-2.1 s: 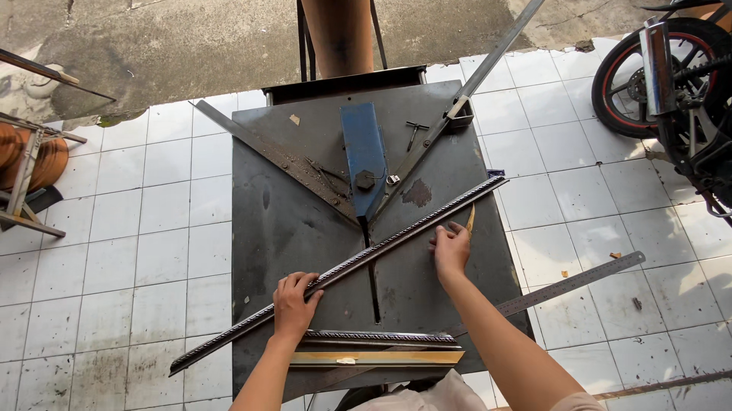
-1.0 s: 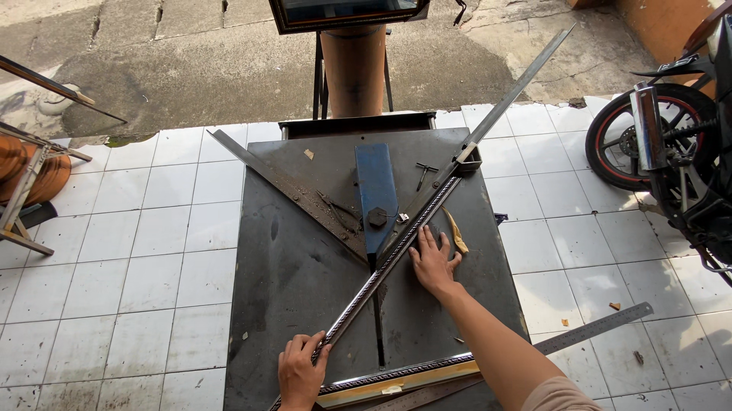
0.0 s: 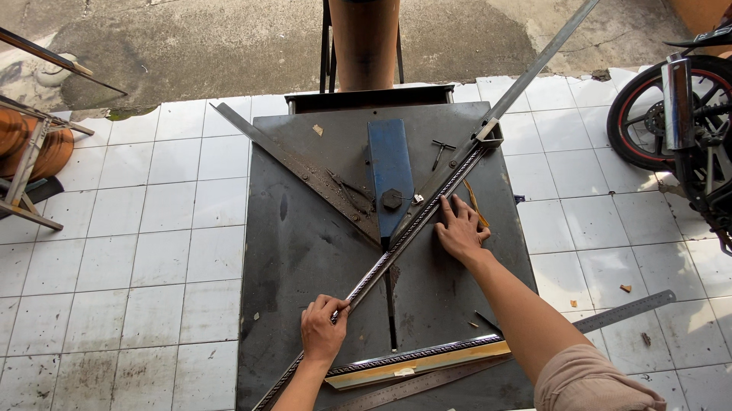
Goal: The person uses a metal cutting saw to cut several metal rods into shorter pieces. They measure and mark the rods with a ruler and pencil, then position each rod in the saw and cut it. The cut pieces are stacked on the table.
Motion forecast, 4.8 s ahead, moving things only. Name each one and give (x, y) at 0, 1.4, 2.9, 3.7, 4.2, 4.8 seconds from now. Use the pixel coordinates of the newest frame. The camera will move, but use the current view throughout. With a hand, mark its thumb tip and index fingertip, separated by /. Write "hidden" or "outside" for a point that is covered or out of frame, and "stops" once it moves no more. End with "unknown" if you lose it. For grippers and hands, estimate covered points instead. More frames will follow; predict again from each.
patterned silver molding strip: (366, 283) (366, 263) (251, 335) (274, 319) stops
short silver molding piece with tape: hidden hidden (405, 360) (438, 325) (456, 323) (470, 312)
left hand: (347, 309)/(347, 306) (359, 283)/(356, 286) (302, 330)/(316, 312) (354, 340)/(351, 320) (385, 346)/(376, 324) (402, 335)/(391, 313)
right hand: (439, 225)/(442, 196) (423, 204)/(437, 187) (414, 372)/(392, 357) (452, 342)/(446, 334) (382, 343)/(385, 338) (401, 328)/(395, 322)

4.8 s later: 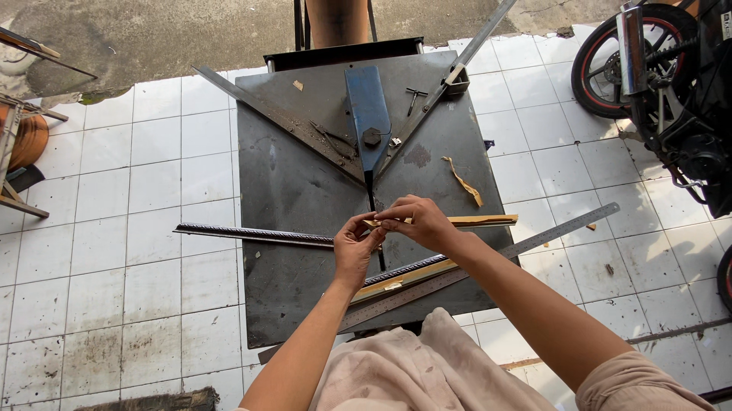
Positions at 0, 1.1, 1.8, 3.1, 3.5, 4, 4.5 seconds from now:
patterned silver molding strip: (274, 236) (274, 236) (283, 234) (309, 145) (308, 127) (310, 137) (299, 167)
short silver molding piece with tape: (444, 221) (414, 241) (373, 268) stops
small silver molding offcut: hidden hidden hidden hidden hidden (378, 194) (405, 231)
left hand: (385, 230)/(375, 216) (341, 250)/(334, 248) (312, 264)/(296, 260) (346, 178)/(313, 152) (344, 159)/(312, 135) (345, 167)/(313, 143) (322, 195)/(311, 166)
right hand: (384, 223)/(379, 219) (529, 187)/(519, 181) (376, 248)/(376, 236) (421, 201)/(415, 183) (422, 185)/(413, 166) (421, 194)/(414, 174) (409, 221)/(405, 214)

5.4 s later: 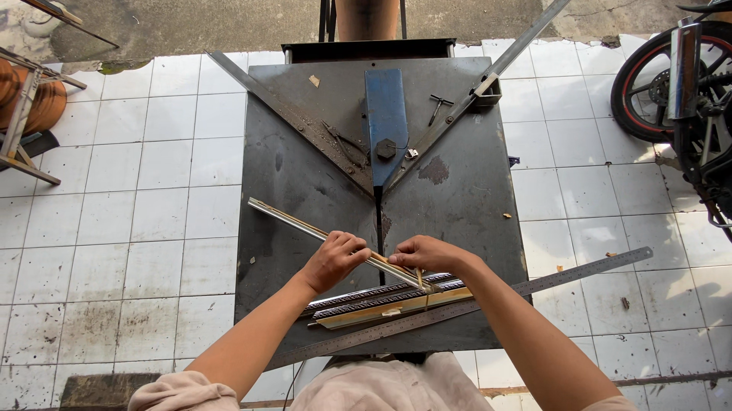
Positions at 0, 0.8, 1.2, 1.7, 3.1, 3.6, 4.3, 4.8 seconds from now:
patterned silver molding strip: (341, 244) (291, 104) (365, 256) (409, 191) (413, 138) (418, 166) (429, 159) (429, 159)
strip of yellow tape: (420, 277) (530, 226) hidden hidden hidden hidden hidden hidden
small silver molding offcut: hidden (426, 251) (426, 251) (426, 251) (426, 251) (426, 251) (447, 251) (540, 193)
left hand: (367, 257)/(367, 255) (283, 124)/(290, 118) (399, 238)/(405, 209) (296, 233)/(291, 218) (301, 189)/(286, 169) (309, 220)/(295, 204) (443, 265)/(437, 258) (529, 251)/(532, 242)
right hand: (390, 262)/(400, 271) (545, 201)/(562, 196) (418, 227)/(414, 231) (427, 189)/(441, 174) (406, 149)/(425, 124) (409, 184)/(429, 156) (480, 244)/(467, 244) (564, 172)/(566, 168)

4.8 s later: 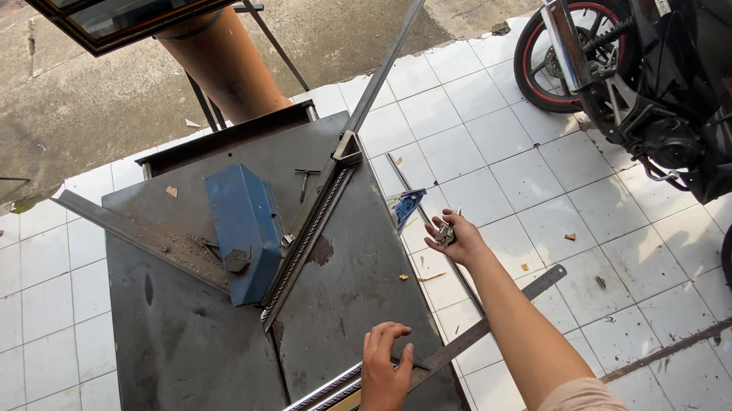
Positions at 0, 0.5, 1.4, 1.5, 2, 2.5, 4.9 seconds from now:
patterned silver molding strip: (309, 243) (309, 243) (278, 397) outside outside (292, 408) hidden
short silver molding piece with tape: (332, 387) (332, 387) (332, 387) (321, 379) (327, 371) (323, 369) hidden
short patterned silver molding piece: (343, 394) (343, 394) (343, 394) (325, 389) (326, 384) (322, 383) hidden
yellow-backed molding piece: (351, 402) (351, 402) (351, 402) (339, 396) (335, 392) (333, 394) hidden
left hand: (408, 345)/(410, 332) (383, 313)/(384, 305) outside outside outside outside unknown
right hand: (444, 219)/(446, 213) (384, 200)/(385, 202) (329, 382)/(310, 375) outside outside outside/(311, 409) (569, 352)/(562, 366)

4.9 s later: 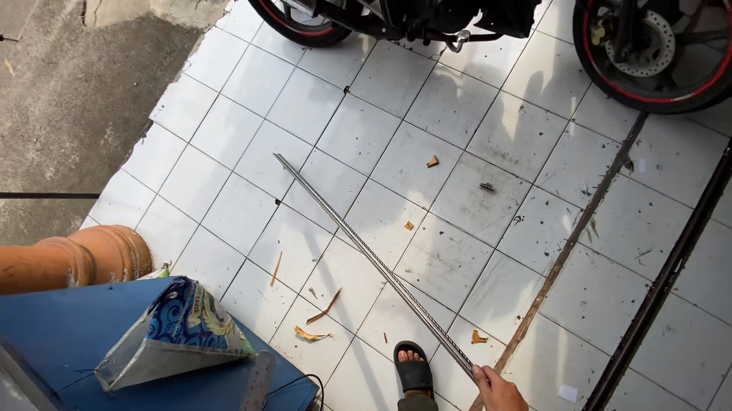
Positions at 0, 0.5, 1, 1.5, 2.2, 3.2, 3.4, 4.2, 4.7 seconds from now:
long patterned silver molding strip: (383, 269) (178, 159) outside hidden outside outside outside outside outside
right hand: (471, 363)/(477, 384) (444, 398)/outside (417, 341)/(455, 354) outside outside outside outside outside outside

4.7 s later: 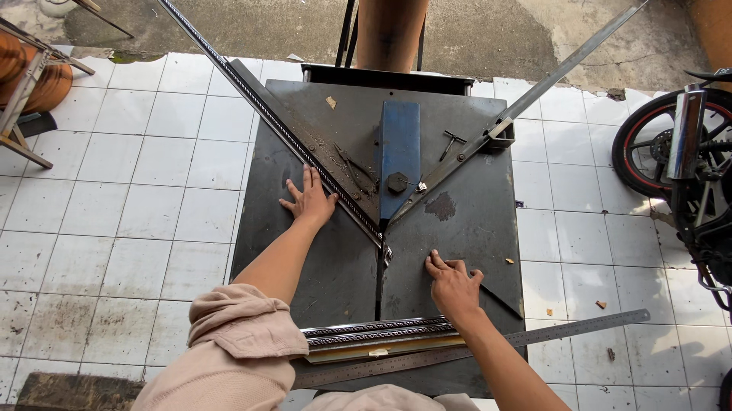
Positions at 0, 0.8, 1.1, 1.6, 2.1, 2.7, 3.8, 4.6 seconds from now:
long patterned silver molding strip: (272, 120) (285, 213) (445, 254) (624, 236) outside hidden (474, 347) (451, 357)
long steel ruler: (457, 349) (457, 349) (457, 349) (457, 349) (462, 353) (448, 354) (439, 298) (414, 310)
small silver molding tip: (387, 255) (401, 283) (509, 276) (551, 223) hidden hidden hidden hidden
left hand: (335, 197)/(314, 171) (343, 263)/(337, 249) (492, 255)/(461, 249) (650, 215)/(620, 249) outside unknown
right hand: (439, 280)/(426, 263) (408, 288)/(406, 276) (513, 274)/(506, 276) (560, 223)/(561, 225) (533, 340)/(529, 327) (510, 365)/(508, 355) (595, 395)/(585, 402) (509, 313)/(495, 304)

